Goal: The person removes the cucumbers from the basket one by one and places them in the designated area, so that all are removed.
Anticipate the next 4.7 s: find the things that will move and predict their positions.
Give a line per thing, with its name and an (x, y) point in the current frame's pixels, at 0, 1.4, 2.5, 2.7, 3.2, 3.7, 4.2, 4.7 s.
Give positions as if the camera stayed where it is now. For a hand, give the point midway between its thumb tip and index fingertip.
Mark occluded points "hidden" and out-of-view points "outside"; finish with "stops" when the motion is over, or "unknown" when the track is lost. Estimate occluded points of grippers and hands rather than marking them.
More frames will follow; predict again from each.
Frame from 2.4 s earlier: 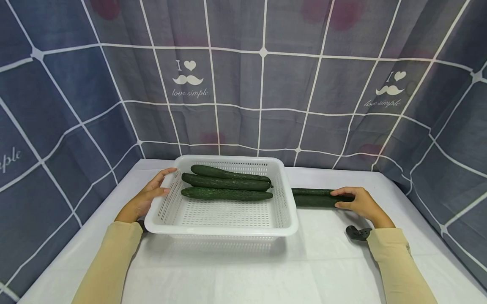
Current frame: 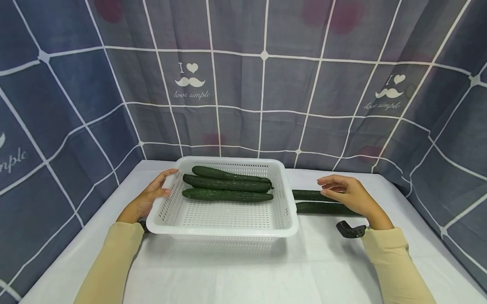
right hand: (321, 189) (290, 182) (263, 167) (258, 164) (251, 158) (245, 161) (240, 167) (237, 174)

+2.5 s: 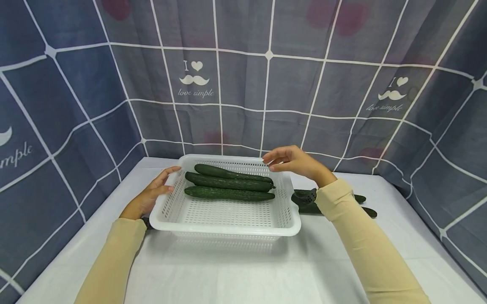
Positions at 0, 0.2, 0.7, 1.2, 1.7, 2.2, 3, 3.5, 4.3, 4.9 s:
right hand: (266, 166) (261, 163) (254, 157) (248, 160) (242, 166) (239, 172) (237, 178) (236, 180) (234, 175) (232, 173)

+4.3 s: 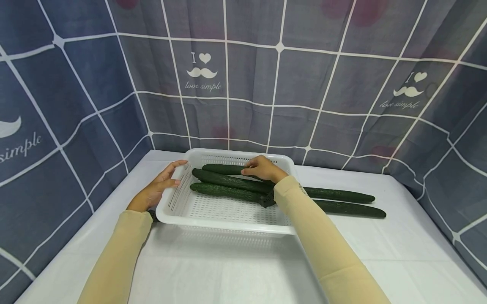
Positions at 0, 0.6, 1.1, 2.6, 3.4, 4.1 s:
long dark green cucumber: (238, 170) (239, 169) (239, 163) (249, 157) (263, 164) (277, 172)
right hand: (240, 171) (239, 169) (240, 164) (256, 157) (274, 165) (289, 174)

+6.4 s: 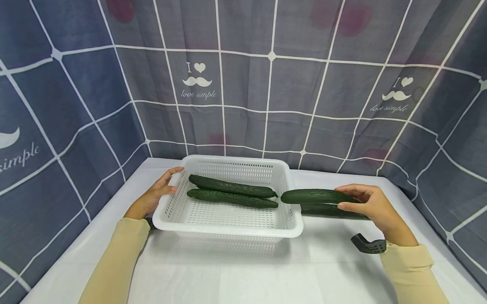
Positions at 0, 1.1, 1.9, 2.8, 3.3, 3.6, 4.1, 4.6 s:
long dark green cucumber: (324, 196) (344, 197) (340, 207) (335, 215) (334, 211) stops
right hand: (337, 199) (358, 202) (352, 210) (344, 218) (341, 215) (337, 215) stops

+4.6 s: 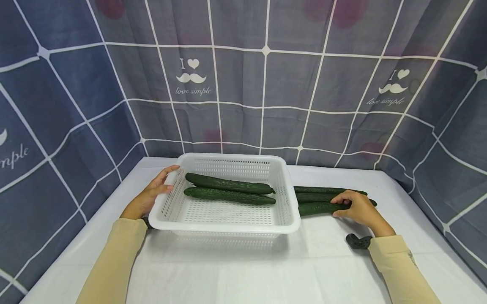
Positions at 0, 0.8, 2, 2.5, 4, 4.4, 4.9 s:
right hand: (333, 212) (337, 199) (321, 190) (309, 188) (279, 170) (268, 165) (253, 162)

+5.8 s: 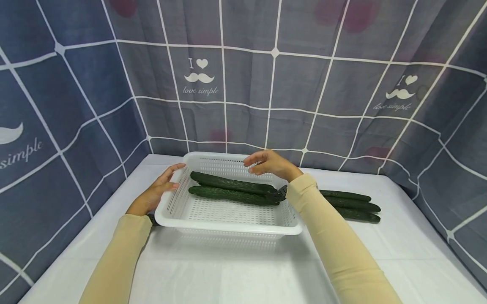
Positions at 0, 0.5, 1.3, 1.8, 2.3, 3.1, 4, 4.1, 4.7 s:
long dark green cucumber: (232, 184) (232, 184) (232, 184) (232, 184) (231, 184) (232, 182) (230, 171) (231, 170) (229, 167)
right hand: (245, 168) (238, 172) (237, 181) (237, 186) (234, 188) (235, 185) (235, 173) (235, 171) (237, 168)

